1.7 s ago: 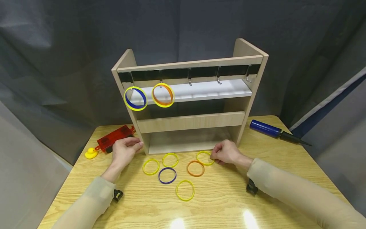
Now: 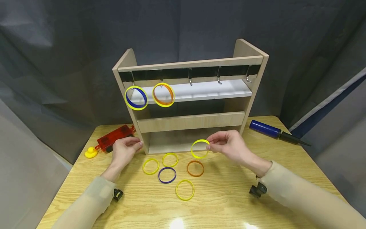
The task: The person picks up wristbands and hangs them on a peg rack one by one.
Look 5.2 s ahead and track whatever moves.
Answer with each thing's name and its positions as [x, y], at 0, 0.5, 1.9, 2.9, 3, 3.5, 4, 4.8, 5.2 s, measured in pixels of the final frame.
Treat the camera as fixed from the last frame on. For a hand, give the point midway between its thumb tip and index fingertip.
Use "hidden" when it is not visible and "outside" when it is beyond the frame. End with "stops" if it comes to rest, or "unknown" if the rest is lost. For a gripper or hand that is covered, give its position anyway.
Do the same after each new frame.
yellow wristband: [200, 149] [198, 113] [192, 93] stops
right hand: [213, 144] [213, 112] [204, 100] [205, 153] [206, 156] [205, 162] [205, 163] [206, 160] [205, 158]

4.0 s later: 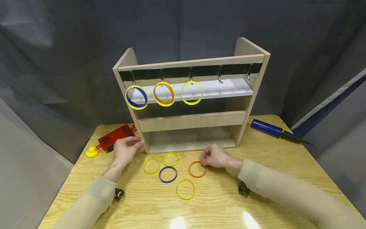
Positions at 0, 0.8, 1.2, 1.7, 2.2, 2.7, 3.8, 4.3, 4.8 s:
orange wristband: [198, 169] [198, 168] [196, 166] [190, 143] [193, 88] [192, 91] stops
right hand: [206, 162] [207, 160] [206, 157] [204, 136] [210, 91] [208, 93] [204, 97] [205, 109] [193, 158]

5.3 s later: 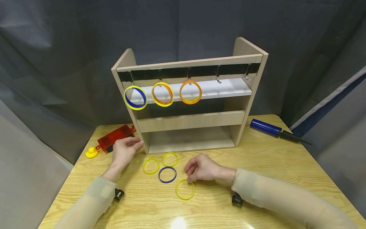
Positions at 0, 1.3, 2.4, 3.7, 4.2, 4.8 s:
yellow wristband: [185, 189] [191, 185] [221, 93] [220, 91] stops
right hand: [192, 175] [199, 174] [238, 93] [232, 97] [223, 112] [186, 161]

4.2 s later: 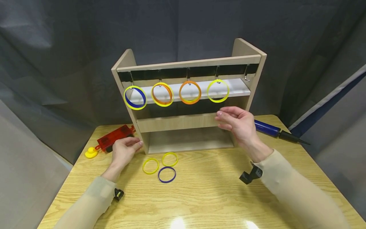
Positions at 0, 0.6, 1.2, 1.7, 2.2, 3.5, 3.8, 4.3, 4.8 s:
blue wristband: [167, 174] [167, 174] [167, 175] [167, 177] [173, 176] [219, 94] [221, 87] [216, 91] [217, 90]
right hand: [222, 112] [185, 161] [179, 170] [179, 171] [183, 168] [234, 93] [237, 89] [229, 98] [231, 97]

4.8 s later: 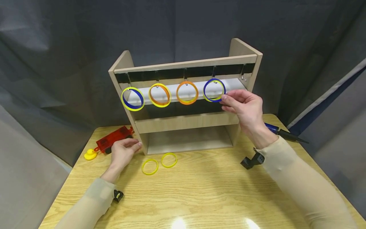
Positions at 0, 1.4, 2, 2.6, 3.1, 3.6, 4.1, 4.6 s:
yellow wristband: [169, 160] [169, 160] [168, 160] [169, 165] [178, 168] [204, 148] [245, 97] [248, 86]
right hand: [228, 97] [181, 156] [179, 157] [180, 157] [187, 159] [215, 140] [259, 92] [264, 83]

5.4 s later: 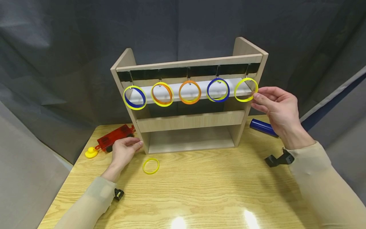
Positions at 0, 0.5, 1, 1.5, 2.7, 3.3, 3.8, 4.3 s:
yellow wristband: [151, 166] [151, 166] [151, 166] [151, 166] [150, 167] [152, 166] [169, 162] [207, 132]
right hand: [260, 92] [246, 111] [206, 143] [176, 155] [162, 161] [163, 158] [179, 153] [219, 125]

